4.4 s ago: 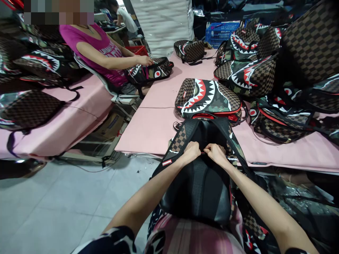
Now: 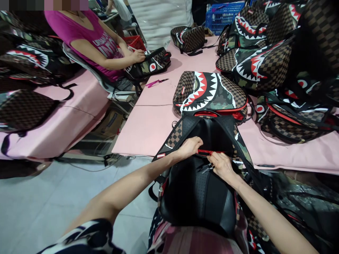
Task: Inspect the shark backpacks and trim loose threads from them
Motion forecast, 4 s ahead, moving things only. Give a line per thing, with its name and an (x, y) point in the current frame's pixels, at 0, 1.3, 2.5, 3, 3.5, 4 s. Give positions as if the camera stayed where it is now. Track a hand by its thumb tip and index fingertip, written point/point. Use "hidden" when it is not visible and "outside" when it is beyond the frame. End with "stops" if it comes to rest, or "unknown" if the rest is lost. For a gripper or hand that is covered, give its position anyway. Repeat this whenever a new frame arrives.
shark backpack with black padded back: (201, 175) (202, 174) (199, 173) (198, 175) (198, 171) (189, 189)
small black thread snips: (209, 167) (208, 168) hidden (225, 152) (243, 175) (237, 177)
left hand: (200, 145)/(202, 147) (203, 150)/(205, 151) (201, 151)/(200, 153) (186, 147)/(186, 159) (163, 163)/(165, 160) (146, 189)/(155, 185)
right hand: (213, 159)/(207, 159) (213, 160)/(207, 159) (207, 152)/(207, 154) (221, 153)/(223, 149) (241, 178)/(239, 169) (227, 176)/(224, 171)

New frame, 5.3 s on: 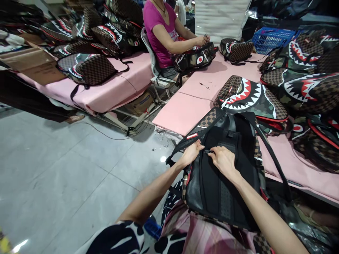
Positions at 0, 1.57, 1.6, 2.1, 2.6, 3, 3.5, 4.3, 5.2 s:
shark backpack with black padded back: (225, 169) (225, 164) (224, 162) (229, 165) (232, 166) (228, 167) (228, 162) (228, 166) (227, 168)
small black thread snips: hidden hidden hidden (282, 206) (286, 209) (286, 212) hidden hidden (195, 220)
left hand: (203, 146)/(201, 148) (190, 179)/(185, 178) (191, 177)/(185, 177) (193, 172)/(187, 180) (193, 172)/(190, 178) (187, 170)/(188, 166) (202, 174)/(201, 170) (200, 177)/(201, 173) (190, 208)/(191, 205)
right hand: (211, 153)/(211, 152) (268, 212)/(268, 206) (266, 207)/(267, 203) (273, 198)/(275, 206) (274, 200)/(275, 204) (276, 199)/(277, 207) (260, 181)/(262, 184) (260, 196)/(256, 184) (197, 215)/(198, 207)

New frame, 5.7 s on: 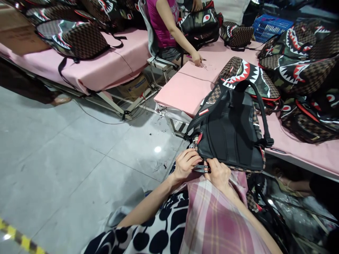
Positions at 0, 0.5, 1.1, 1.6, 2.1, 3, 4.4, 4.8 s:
shark backpack with black padded back: (230, 128) (231, 128) (231, 128) (230, 128) (231, 127) (238, 127) stops
small black thread snips: (203, 169) (205, 170) (210, 168) (203, 167) (205, 167) (214, 165) hidden (232, 179)
left hand: (199, 160)/(201, 158) (198, 162)/(199, 166) (198, 158)/(197, 163) (196, 158)/(195, 163) (196, 159)/(196, 164) (205, 161)/(208, 164) (211, 159)/(210, 165) (188, 147)/(186, 147)
right hand: (207, 163)/(207, 162) (211, 166)/(208, 164) (214, 169)/(214, 165) (209, 164)/(206, 160) (211, 165)/(210, 162) (217, 167)/(214, 164) (220, 170)/(220, 169) (226, 176)/(229, 171)

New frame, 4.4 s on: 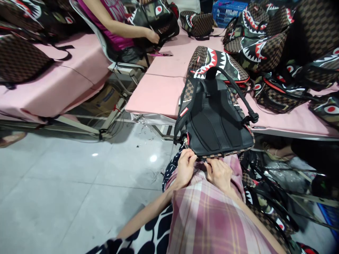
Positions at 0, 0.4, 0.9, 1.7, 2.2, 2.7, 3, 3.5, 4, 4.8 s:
small black thread snips: hidden (220, 167) (228, 161) (237, 165) (227, 158) (226, 160) (252, 151) (259, 140) (255, 141) (264, 129)
left hand: (195, 155)/(196, 161) (170, 149)/(169, 150) (221, 153)/(224, 142) (226, 146)/(225, 145) (218, 153)/(222, 146) (210, 156)/(209, 153) (206, 157)/(207, 154) (199, 127)/(193, 124) (201, 120)/(201, 118) (186, 111)/(183, 101)
right hand: (207, 163)/(207, 162) (214, 167)/(216, 160) (225, 157)/(225, 154) (237, 160)/(234, 154) (228, 154)/(225, 154) (233, 159)/(227, 154) (257, 152)/(254, 148) (252, 135)/(252, 133) (250, 138)/(250, 136) (253, 122)/(248, 122)

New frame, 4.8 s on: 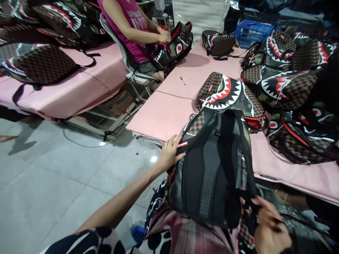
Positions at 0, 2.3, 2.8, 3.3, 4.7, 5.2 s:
shark backpack with black padded back: (212, 168) (211, 162) (216, 162) (210, 163) (214, 166) (206, 163)
small black thread snips: (274, 224) hidden hidden (253, 134) (265, 206) outside
right hand: (260, 204)/(254, 194) (250, 122)/(246, 123) unknown

